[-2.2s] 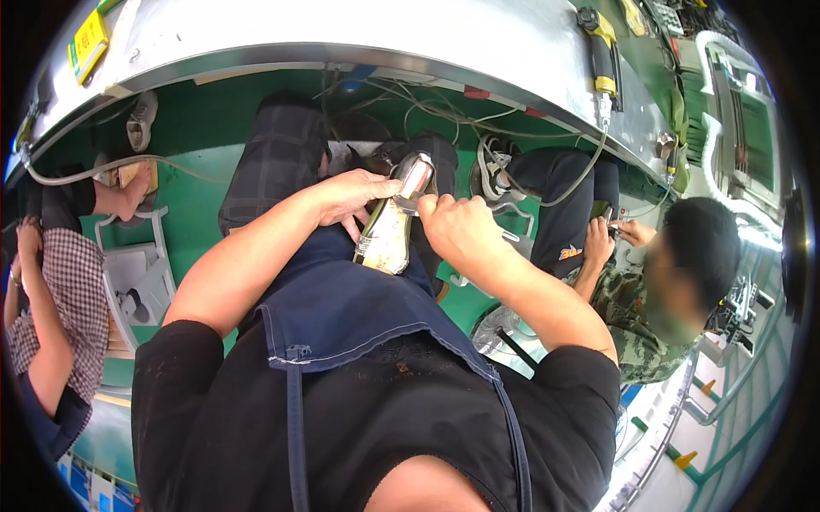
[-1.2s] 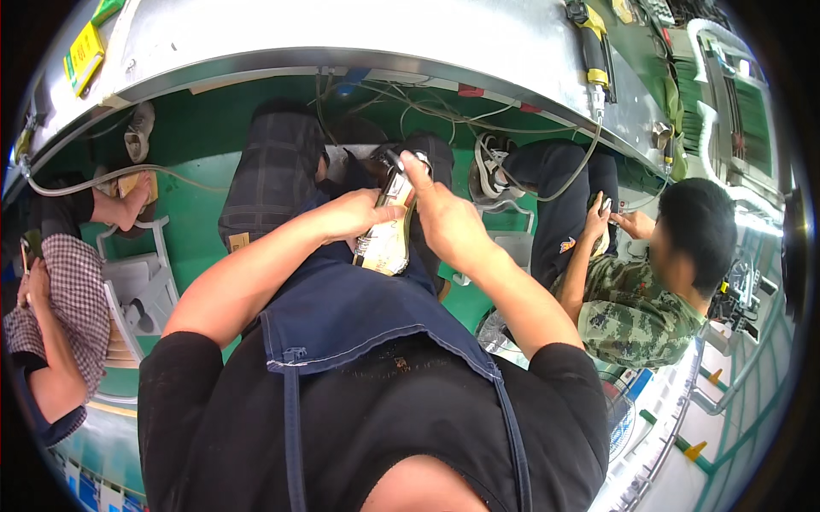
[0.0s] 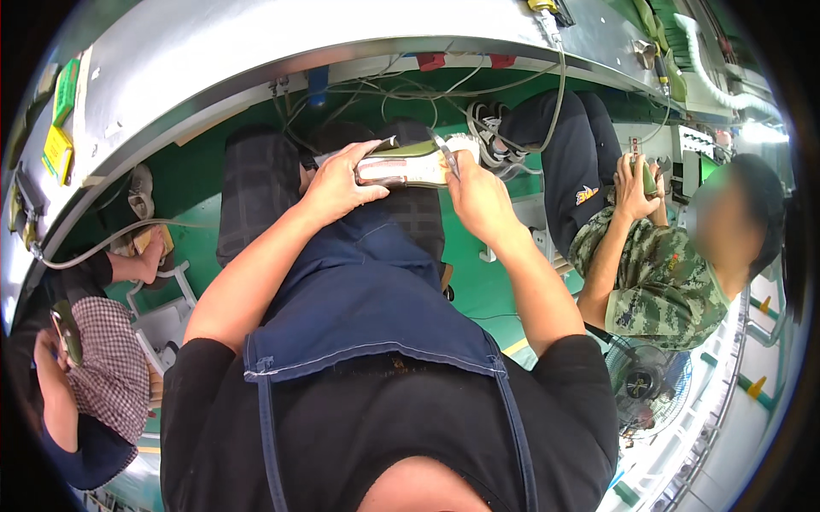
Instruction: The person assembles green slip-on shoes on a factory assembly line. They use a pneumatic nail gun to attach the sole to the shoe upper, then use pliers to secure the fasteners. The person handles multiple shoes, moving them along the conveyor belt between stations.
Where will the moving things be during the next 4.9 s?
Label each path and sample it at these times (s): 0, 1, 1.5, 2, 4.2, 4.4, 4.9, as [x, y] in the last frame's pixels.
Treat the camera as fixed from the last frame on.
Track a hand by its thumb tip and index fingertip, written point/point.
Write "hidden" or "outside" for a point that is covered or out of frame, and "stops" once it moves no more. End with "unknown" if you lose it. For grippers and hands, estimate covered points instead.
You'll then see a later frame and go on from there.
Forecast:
lasting pliers with yellow handles: [450, 159] [405, 206] [411, 206] [410, 201] [549, 89] outside hidden
left hand: [383, 195]/[377, 142] [381, 197]/[390, 150] [376, 200]/[387, 151] [373, 201]/[387, 153] [375, 206]/[392, 174] stops
right hand: [449, 179]/[457, 167] [398, 213]/[397, 214] [402, 214]/[399, 214] [398, 213]/[399, 226] [532, 125]/[531, 115] outside [527, 10]/[538, 11]

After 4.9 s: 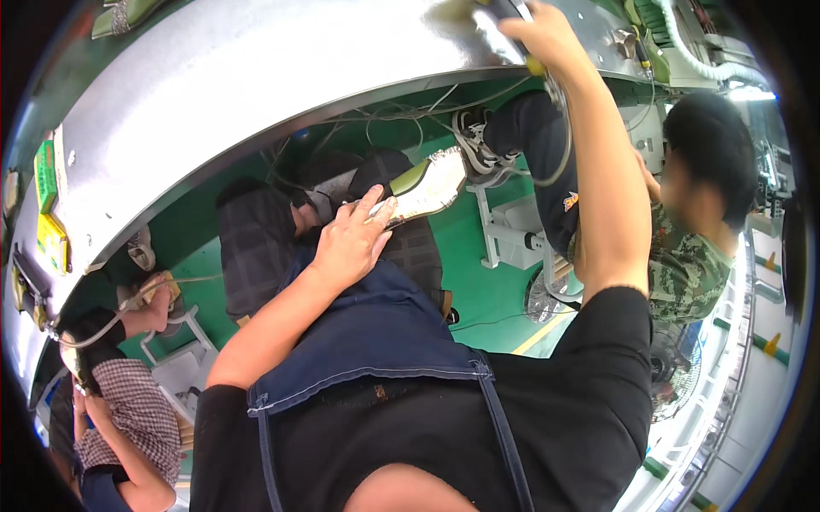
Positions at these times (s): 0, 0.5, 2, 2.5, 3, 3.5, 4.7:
green shoe on a last: [418, 191] [422, 186] [404, 185] [389, 245] [390, 247] [345, 232] [356, 275]
yellow and black pneumatic nail gun: [512, 31] [444, 266] [436, 240] [476, 18] [458, 10] stops
left hand: [382, 236]/[390, 203] [386, 234]/[394, 202] [378, 239]/[386, 209] [359, 221]/[328, 180] [387, 225]/[367, 205] [373, 248]/[322, 177] [372, 284]/[357, 206]
right hand: [500, 32]/[511, 29] [435, 292]/[439, 261] [422, 265]/[429, 251] [466, 42]/[493, 23] [349, 24]/[363, 11] [398, 224]/[394, 203] [371, 259]/[355, 221]

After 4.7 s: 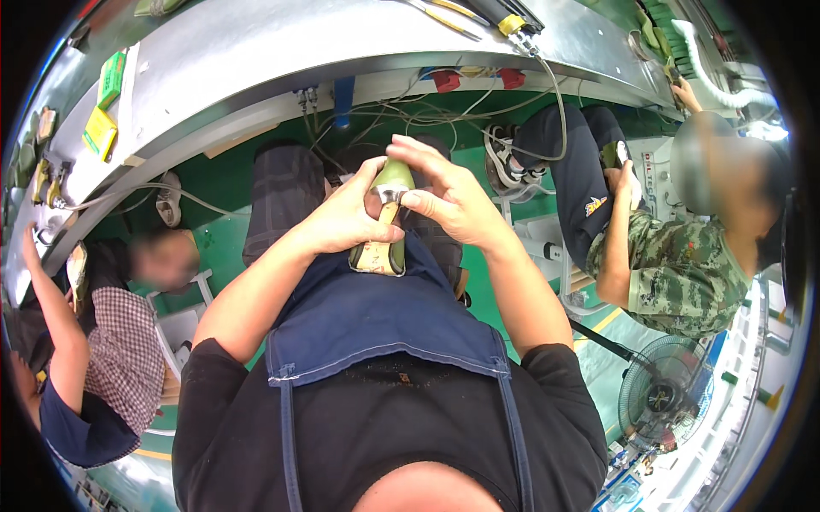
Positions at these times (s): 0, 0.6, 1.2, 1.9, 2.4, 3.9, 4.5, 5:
green shoe on a last: [384, 218] [382, 234] [381, 224] [112, 41] [141, 38] [140, 20] [122, 74] [127, 31]
left hand: [399, 233]/[395, 160] [393, 190]/[395, 164] [397, 234]/[383, 170] [202, 58]/outside [195, 72]/[173, 35] [210, 62]/[171, 27] [134, 103]/[114, 93] outside
right hand: [403, 193]/[393, 158] [400, 194]/[380, 176] [388, 218]/[391, 165] [412, 145]/[423, 92] [391, 19]/outside outside stops

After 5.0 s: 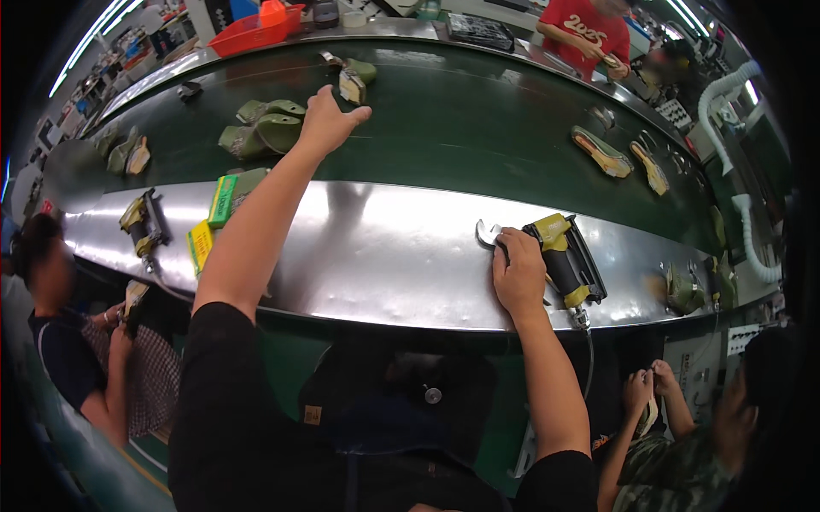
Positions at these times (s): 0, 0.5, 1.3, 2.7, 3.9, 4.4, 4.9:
green shoe on a last: [356, 81] [358, 78] [449, 236] [459, 240] [459, 240] [462, 226] [449, 407]
metallic heel strap: [332, 60] [332, 60] [332, 60] [339, 79] [488, 362] [484, 327] [473, 488]
left hand: [367, 114]/[326, 90] [363, 91]/[334, 82] [465, 167]/[459, 179] [330, 73]/[325, 74] [445, 221]/[455, 215] [444, 226]/[469, 214] [433, 420]/[476, 379]
right hand: [501, 250]/[503, 238] [504, 259]/[505, 244] [502, 252]/[504, 239] [508, 265]/[512, 247] [451, 313]/[456, 309] [432, 269]/[485, 228] [480, 425]/[469, 400]

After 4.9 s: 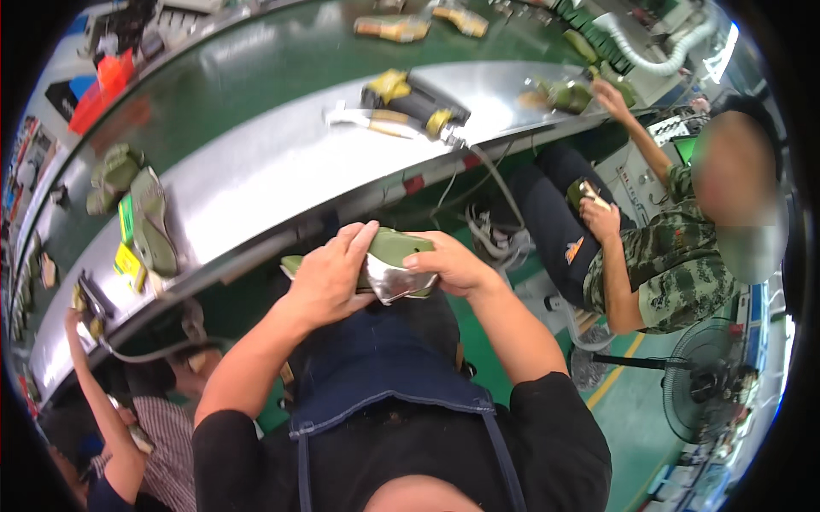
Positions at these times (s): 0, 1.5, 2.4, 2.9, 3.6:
green shoe on a last: [369, 262] [386, 313] stops
metallic heel strap: [397, 280] [378, 253] [386, 252] stops
left hand: [370, 290]/[373, 221] [374, 266]/[373, 259] [376, 272]/[377, 256] [377, 274]/[377, 259] [381, 266]/[377, 264]
right hand: [406, 260]/[385, 248] [388, 261]/[384, 253] [393, 269]/[389, 257] [393, 270]/[388, 257] [388, 264]/[385, 260]

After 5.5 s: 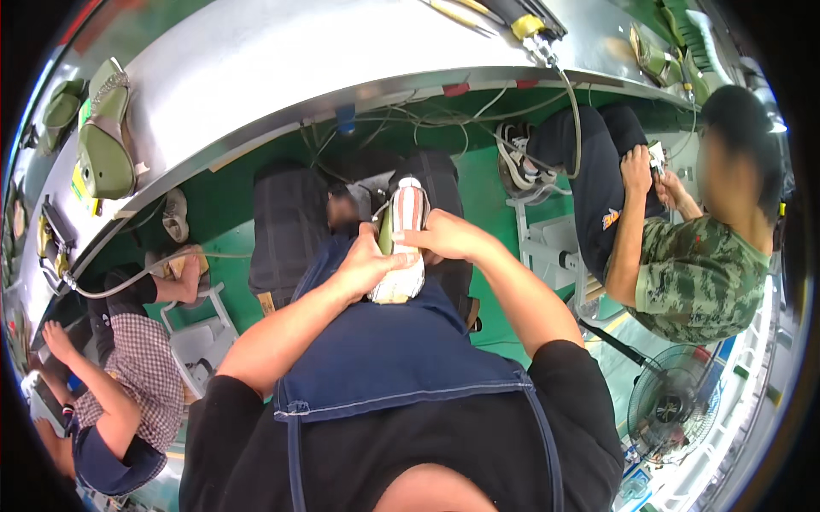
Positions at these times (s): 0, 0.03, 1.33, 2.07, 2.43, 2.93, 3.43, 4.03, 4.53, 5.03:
lasting pliers with yellow handles: [455, 13] [455, 13] [446, 235] [450, 234] [449, 236] [439, 239] [434, 240] [437, 191] [427, 216] [438, 220]
left hand: [413, 250]/[388, 228] [414, 250]/[388, 228] [417, 244]/[390, 222] [418, 244]/[390, 224] [417, 245]/[391, 224] [409, 224]/[402, 229] [425, 211]/[396, 224] [415, 217]/[393, 220] [412, 226]/[395, 219] [417, 241]/[383, 197]
right hand: [402, 225]/[405, 224] [409, 220]/[417, 214] [467, 259]/[466, 248] [465, 257]/[466, 250] [469, 261]/[467, 255] [458, 263]/[460, 255] [445, 259]/[452, 236] [449, 228]/[446, 178] [434, 233]/[425, 188] [438, 238]/[438, 214]

